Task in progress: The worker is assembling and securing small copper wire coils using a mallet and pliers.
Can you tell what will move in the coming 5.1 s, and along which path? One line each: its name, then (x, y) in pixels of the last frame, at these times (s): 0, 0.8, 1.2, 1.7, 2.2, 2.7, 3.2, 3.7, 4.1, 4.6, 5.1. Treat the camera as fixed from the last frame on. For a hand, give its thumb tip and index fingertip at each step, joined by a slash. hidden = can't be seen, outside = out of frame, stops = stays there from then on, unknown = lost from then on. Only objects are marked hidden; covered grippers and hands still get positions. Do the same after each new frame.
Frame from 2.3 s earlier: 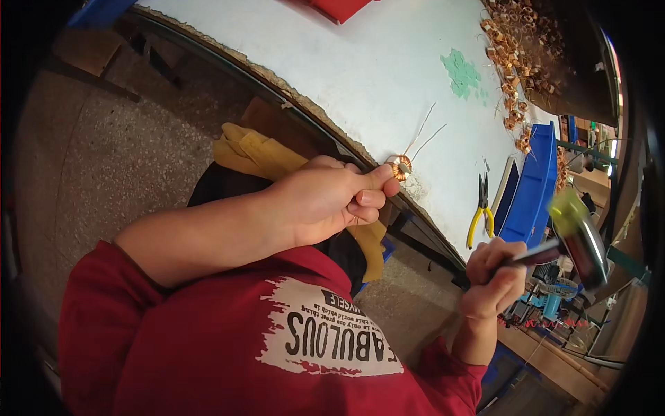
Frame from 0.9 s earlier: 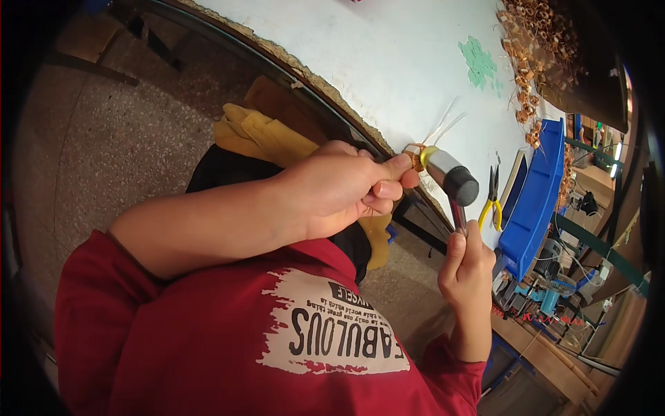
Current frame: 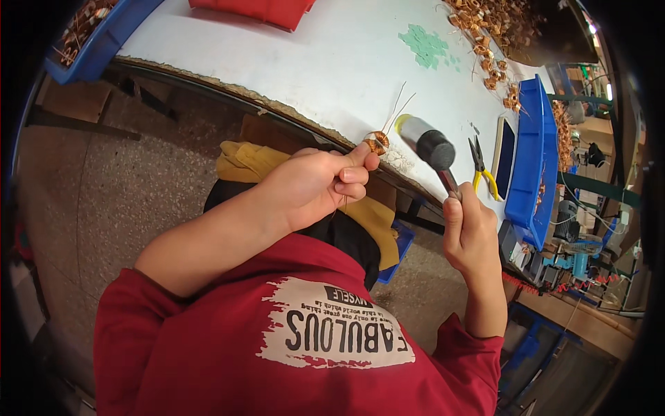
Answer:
mallet with black handle: (450, 185) (470, 151) (445, 121) (441, 131) stops
copper wire coil: (376, 142) (379, 153) (409, 197) (408, 208) (399, 181) (439, 201) (563, 221) hidden hidden hidden hidden
copper wire coil: hidden hidden (492, 85) (492, 85) (492, 85) (492, 85) (492, 85) (492, 85) (492, 85) (536, 81) (427, 161)
left hand: (362, 145)/(371, 153) (364, 164)/(373, 164) (384, 203)/(382, 200) (397, 209)/(370, 190) (384, 189)/(358, 174) (377, 182)/(369, 154) (369, 173)/(376, 139) (359, 159)/(363, 130) (371, 179)/(376, 161) (370, 182)/(374, 165) (428, 161)/(439, 122)
right hand: (447, 198)/(451, 207) (462, 172)/(466, 180) (454, 141)/(463, 142) (410, 221)/(429, 162) (408, 196)/(415, 172) (436, 206)/(456, 190) (566, 225)/(571, 211) (549, 181)/(555, 177) (506, 94)/(509, 85) (522, 82)/(536, 79) (442, 181)/(455, 134)

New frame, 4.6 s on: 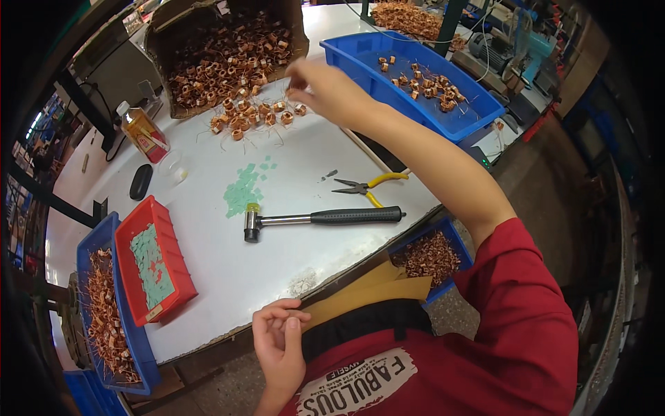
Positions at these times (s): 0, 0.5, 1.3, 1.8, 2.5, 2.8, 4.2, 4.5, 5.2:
copper wire coil: (294, 87) (288, 293) (299, 318) (306, 325) (276, 311) (292, 319) (321, 329) (309, 330) (322, 327)
left hand: (295, 321)/(285, 314) (280, 302)/(267, 270) (292, 325)/(301, 301) (297, 330)/(307, 302) (269, 323)/(270, 292) (285, 335)/(280, 302) (332, 331)/(302, 324) (324, 334)/(292, 336) (334, 327)/(307, 331)
right hand: (293, 106)/(291, 88) (293, 305)/(274, 270) (279, 296)/(259, 290) (282, 282)/(281, 279) (327, 334)/(324, 322) (343, 314)/(340, 310) (295, 316)/(305, 320) (305, 297)/(315, 297) (297, 305)/(309, 300)

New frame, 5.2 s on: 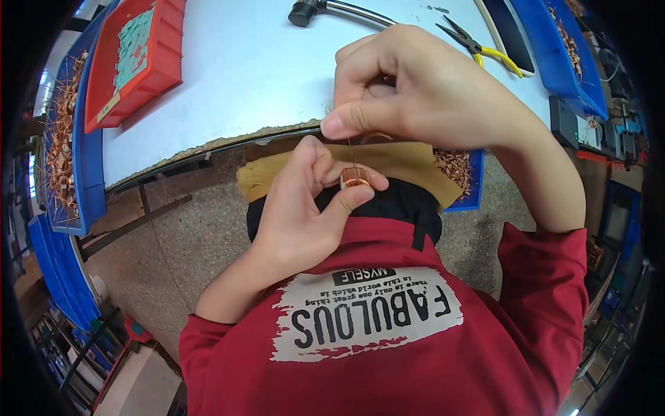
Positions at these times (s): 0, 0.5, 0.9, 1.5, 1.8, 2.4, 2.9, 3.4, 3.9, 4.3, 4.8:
copper wire coil: (354, 181) (299, 141) (312, 146) (291, 132) (314, 134) (355, 157) (305, 161) (315, 139) (340, 160) (343, 161) (347, 161)
left hand: (369, 189)/(332, 179) (315, 148)/(271, 158) (310, 147)/(288, 165) (285, 135)/(266, 151) (328, 141)/(308, 113) (359, 166)/(369, 168) (311, 160)/(332, 166) (307, 137)/(342, 134) (330, 178)/(359, 156) (331, 182)/(358, 158) (336, 185)/(358, 156)
right hand: (341, 130)/(365, 130) (358, 183)/(352, 153) (370, 180)/(372, 172) (349, 198)/(350, 194) (386, 160)/(383, 148) (375, 109)/(370, 131) outside outside (360, 180)/(353, 170) (362, 178)/(349, 168) (356, 182)/(343, 166)

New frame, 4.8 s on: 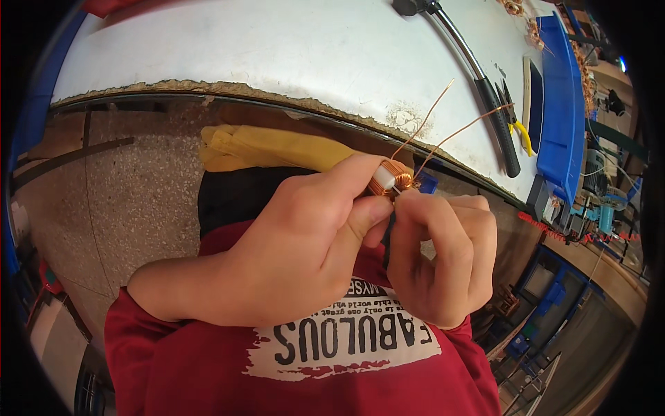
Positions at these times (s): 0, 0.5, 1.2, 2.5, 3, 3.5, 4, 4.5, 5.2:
mallet with black handle: (482, 80) (482, 80) (490, 68) (494, 171) (574, 208) (468, 176) (501, 116) (489, 115) (489, 115)
copper wire coil: (392, 180) (383, 173) (370, 163) (388, 115) (390, 113) (381, 109) (388, 113) (411, 165) (508, 191)
small green spacer piece: (397, 190) hidden hidden (399, 113) (399, 112) hidden hidden hidden hidden
left hand: (373, 202)/(402, 179) (377, 208)/(401, 179) (375, 180)/(384, 182) (381, 121)/(393, 131) (378, 119)/(391, 133) (372, 131)/(385, 121) (372, 135)/(381, 125) (401, 185)/(370, 183) (365, 186)/(364, 161)
right hand: (395, 207)/(406, 191) (414, 202)/(413, 196) (491, 84)/(498, 76) (482, 188)/(479, 202) (505, 194)/(498, 202) (474, 186)/(481, 190) (495, 134)/(501, 143) (426, 168)/(432, 114) (519, 200)/(515, 165)

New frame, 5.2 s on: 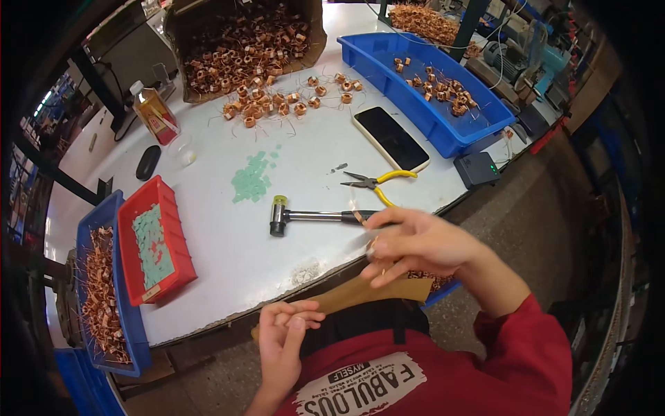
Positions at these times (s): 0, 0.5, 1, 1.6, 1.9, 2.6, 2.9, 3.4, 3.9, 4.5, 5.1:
copper wire coil: (374, 250) (497, 45) (463, 49) hidden hidden hidden hidden hidden hidden hidden hidden
copper wire coil: (356, 85) (356, 85) (356, 85) hidden hidden (355, 83) (347, 83) (284, 216) (273, 287) (317, 309) (354, 311)
right hand: (382, 247)/(369, 228) (505, 51)/(493, 26) (464, 27)/(468, 26) (348, 89)/(356, 90) (344, 91)/(345, 86) (358, 78)/(365, 79) (358, 80)/(363, 85) (297, 227)/(281, 214) (319, 302)/(308, 262) (344, 296)/(341, 279) (343, 285)/(335, 270)

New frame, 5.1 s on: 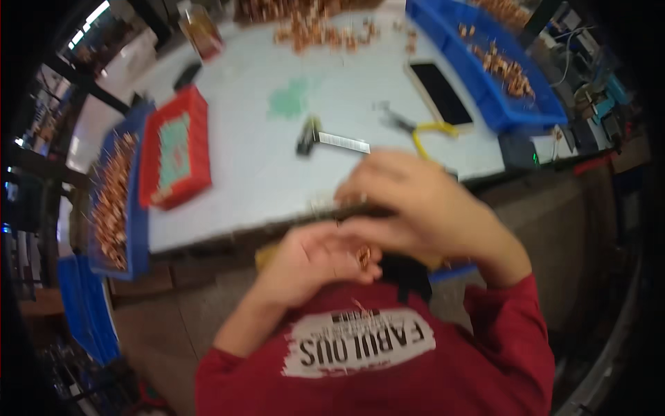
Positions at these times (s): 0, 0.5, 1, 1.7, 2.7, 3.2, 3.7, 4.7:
copper wire coil: (364, 257) (356, 257) (335, 254) (334, 247) (305, 231) (287, 221) (291, 222) (316, 237)
left hand: (357, 266)/(369, 235) (347, 264)/(360, 239) (325, 257)/(336, 236) (325, 252)/(338, 234) (283, 238)/(299, 213) (266, 228)/(279, 197) (276, 233)/(282, 203) (328, 245)/(302, 216)
right hand: (361, 219)/(357, 200) (359, 225)/(351, 218) (353, 186)/(361, 189) (324, 202)/(329, 200) (342, 162)/(335, 150) (321, 268)/(327, 254) (339, 269)/(346, 272) (342, 220)/(341, 217)

